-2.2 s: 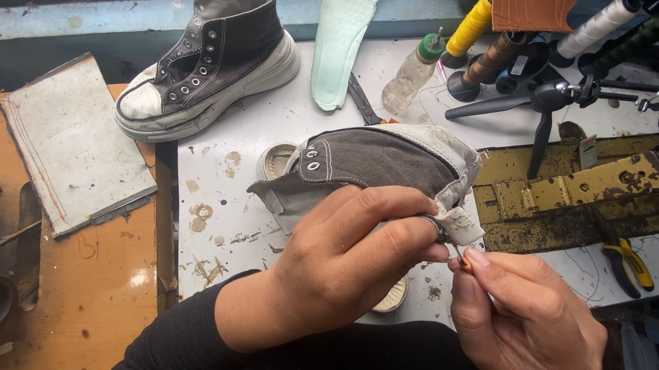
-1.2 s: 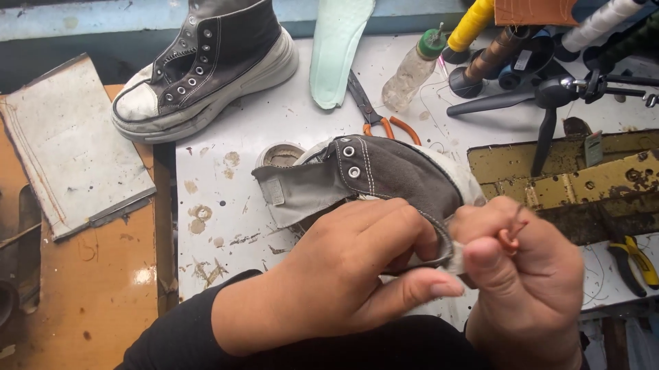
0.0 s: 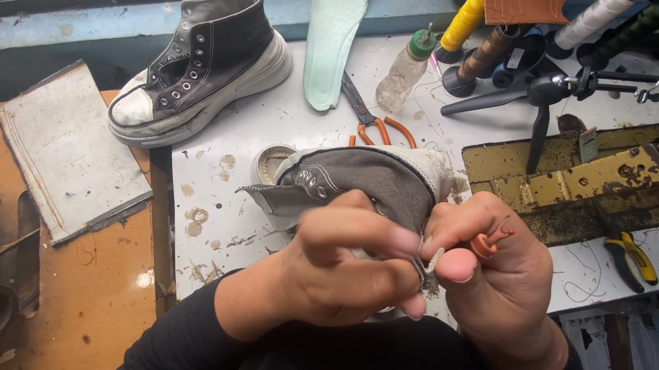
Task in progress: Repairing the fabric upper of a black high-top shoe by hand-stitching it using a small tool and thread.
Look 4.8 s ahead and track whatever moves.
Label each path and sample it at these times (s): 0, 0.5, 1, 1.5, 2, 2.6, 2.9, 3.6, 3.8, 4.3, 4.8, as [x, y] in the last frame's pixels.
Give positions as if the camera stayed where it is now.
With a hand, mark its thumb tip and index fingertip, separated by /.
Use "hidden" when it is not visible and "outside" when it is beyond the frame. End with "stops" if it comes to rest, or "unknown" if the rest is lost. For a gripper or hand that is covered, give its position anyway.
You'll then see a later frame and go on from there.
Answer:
black canvas shoe upper: [376, 190] [375, 195] [378, 195] [382, 195] [390, 200] [385, 202] [373, 210] [376, 209] [361, 227] [372, 226] [352, 324]
orange-handled seam ripper: [485, 245] [494, 302] [445, 310] [450, 299] [619, 281] [482, 297] [496, 316] [514, 284] [537, 295] [523, 361] [479, 309]
left hand: [430, 289]/[400, 290] [403, 313]/[394, 277] [426, 298]/[400, 273] [429, 269]/[409, 271] [458, 285]/[433, 273] [432, 304]/[408, 291] [420, 313]/[406, 309] [433, 304]/[421, 265] [377, 288]/[401, 286] [379, 328]/[374, 275] [314, 327]/[312, 235]
right hand: [456, 262]/[434, 254] [487, 316]/[495, 287] [435, 309]/[455, 299] [444, 294]/[463, 287] [590, 298]/[607, 265] [451, 305]/[451, 312] [448, 323]/[450, 330] [462, 295]/[456, 280] [463, 277]/[458, 271] [438, 305]/[414, 313] [377, 282]/[377, 266]

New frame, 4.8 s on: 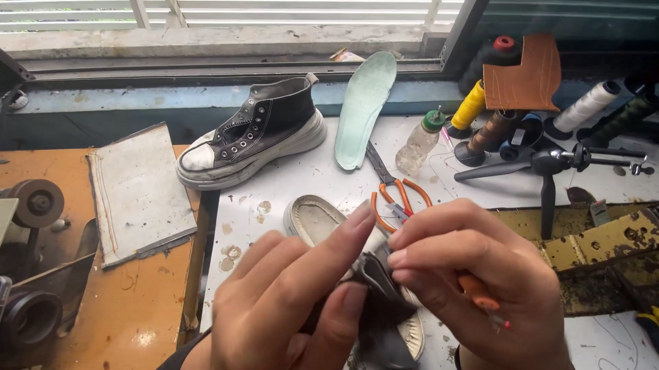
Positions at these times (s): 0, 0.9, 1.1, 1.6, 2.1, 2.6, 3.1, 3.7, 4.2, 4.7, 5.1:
black canvas shoe upper: [379, 298] [382, 286] [379, 273] [378, 274] [376, 266] [380, 241] [375, 239] [394, 244] [385, 238] [385, 247] [378, 248]
orange-handled seam ripper: [482, 298] [463, 270] [450, 275] [420, 286] [390, 297] [382, 298] [418, 292] [463, 284] [400, 312] [402, 315] [400, 304]
left hand: [353, 283]/[355, 217] [359, 245]/[368, 238] [343, 241]/[339, 235] [347, 269]/[344, 286] [360, 287]/[374, 261] [359, 298]/[382, 266] [361, 285]/[364, 295] [380, 291]/[372, 306] [363, 301]/[352, 277] [364, 293]/[368, 316] [377, 298]/[369, 308]
right hand: [398, 276]/[398, 264] [423, 271]/[422, 223] [450, 286]/[452, 263] [398, 304]/[397, 283] [395, 306]/[392, 281] [382, 305]/[380, 283] [445, 284]/[466, 272] [412, 302]/[415, 286] [394, 323]/[399, 301] [412, 320]/[405, 303] [424, 332]/[403, 303]

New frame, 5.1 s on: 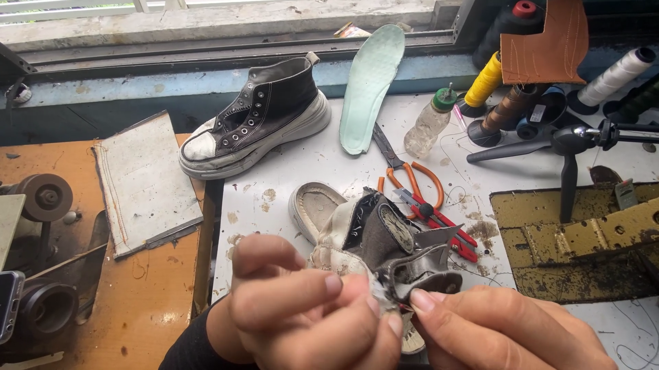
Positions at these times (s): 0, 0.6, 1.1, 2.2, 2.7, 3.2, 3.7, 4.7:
black canvas shoe upper: [383, 252] [383, 250] [412, 257] [390, 307] [381, 279] [392, 278] [435, 258] [393, 268]
orange-handled seam ripper: [408, 308] [404, 280] hidden [468, 274] [507, 286] [540, 296] [569, 304] [476, 248]
left hand: [382, 308]/[374, 317] [382, 289]/[393, 304] [397, 291]/[418, 306] [364, 282]/[360, 301] [355, 238]/[347, 263] [364, 244]/[356, 270] [434, 315]/[447, 317] [366, 274]/[361, 257]
right hand: [434, 339]/[411, 309] [405, 299]/[417, 291] [460, 318]/[456, 269] [481, 317]/[456, 255] unknown

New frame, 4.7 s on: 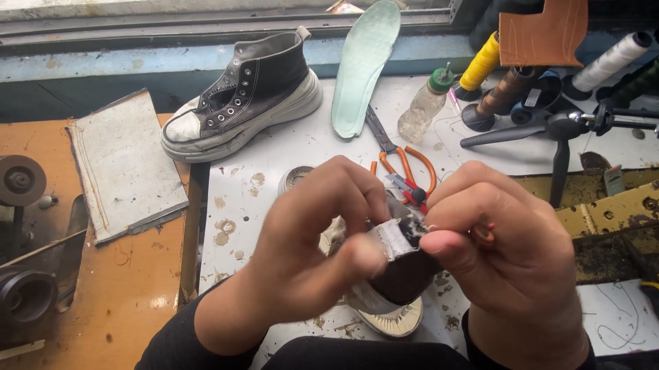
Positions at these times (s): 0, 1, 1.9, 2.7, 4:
black canvas shoe upper: [396, 257] [402, 301] [396, 303] [412, 292] [385, 292]
orange-handled seam ripper: [484, 234] [442, 351] [429, 348] outside [432, 330]
left hand: [371, 266]/[362, 245] [375, 331]/[345, 278] [370, 337]/[337, 282] [418, 367]/[380, 324] [346, 310]/[320, 301]
right hand: [428, 237]/[433, 239] outside/[453, 339] [432, 363]/[437, 337] outside [441, 349]/[435, 325]

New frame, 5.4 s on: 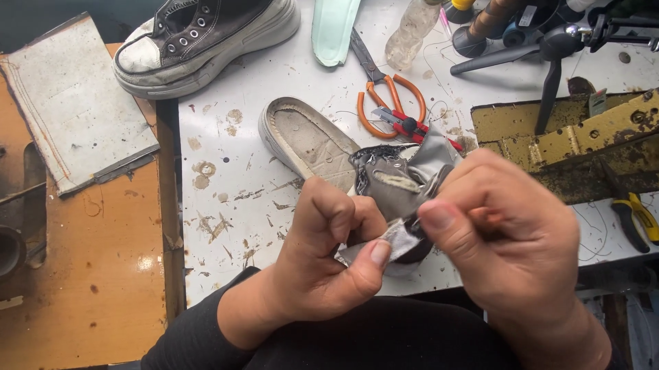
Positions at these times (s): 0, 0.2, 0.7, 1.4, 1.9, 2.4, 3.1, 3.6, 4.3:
black canvas shoe upper: [399, 195] [397, 194] [393, 188] [394, 196] [392, 197] [398, 201] [412, 191] [403, 193] [404, 198]
orange-handled seam ripper: [492, 218] [500, 191] [464, 181] [436, 256] [437, 260] [431, 264] [479, 243] [496, 183] [440, 252]
left hand: [381, 248]/[339, 234] [374, 232]/[339, 220] [374, 216]/[379, 230] [358, 218]/[376, 232] [365, 233]/[375, 234] [381, 246]/[370, 244] [394, 248]/[391, 247] [358, 212]/[362, 230] [356, 220]/[363, 236]
right hand: [420, 204]/[436, 235] [438, 171]/[451, 214] [422, 190]/[436, 193] [435, 259]/[433, 245] [445, 265]/[442, 251] [440, 263]/[443, 257] [424, 234]/[453, 247] [483, 205]/[491, 174] [441, 261]/[441, 250]

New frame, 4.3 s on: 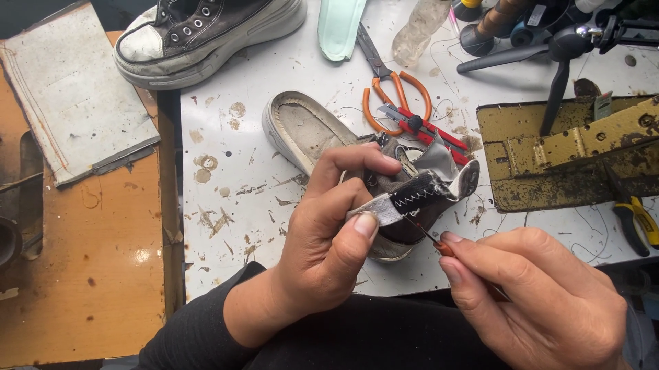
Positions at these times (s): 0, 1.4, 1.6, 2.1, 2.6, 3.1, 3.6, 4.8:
black canvas shoe upper: [414, 195] [425, 195] [425, 196] [427, 201] [430, 200] [444, 193] [391, 180] [371, 155]
orange-handled seam ripper: [447, 251] [437, 254] [435, 253] [439, 262] [432, 260] [642, 279] [447, 170] [374, 200]
left hand: [365, 217]/[370, 233] [386, 249]/[387, 255] [386, 250]/[387, 254] [384, 256]/[393, 258] [390, 259]/[390, 265] [420, 242]/[422, 242] [368, 192]/[358, 216] [300, 164]/[308, 197]
right hand: [448, 260]/[448, 249] [443, 264]/[448, 244] [442, 264]/[447, 247] [444, 271]/[448, 256] [438, 268]/[443, 247] outside/[615, 277] [400, 167]/[409, 178] [381, 211]/[377, 187]

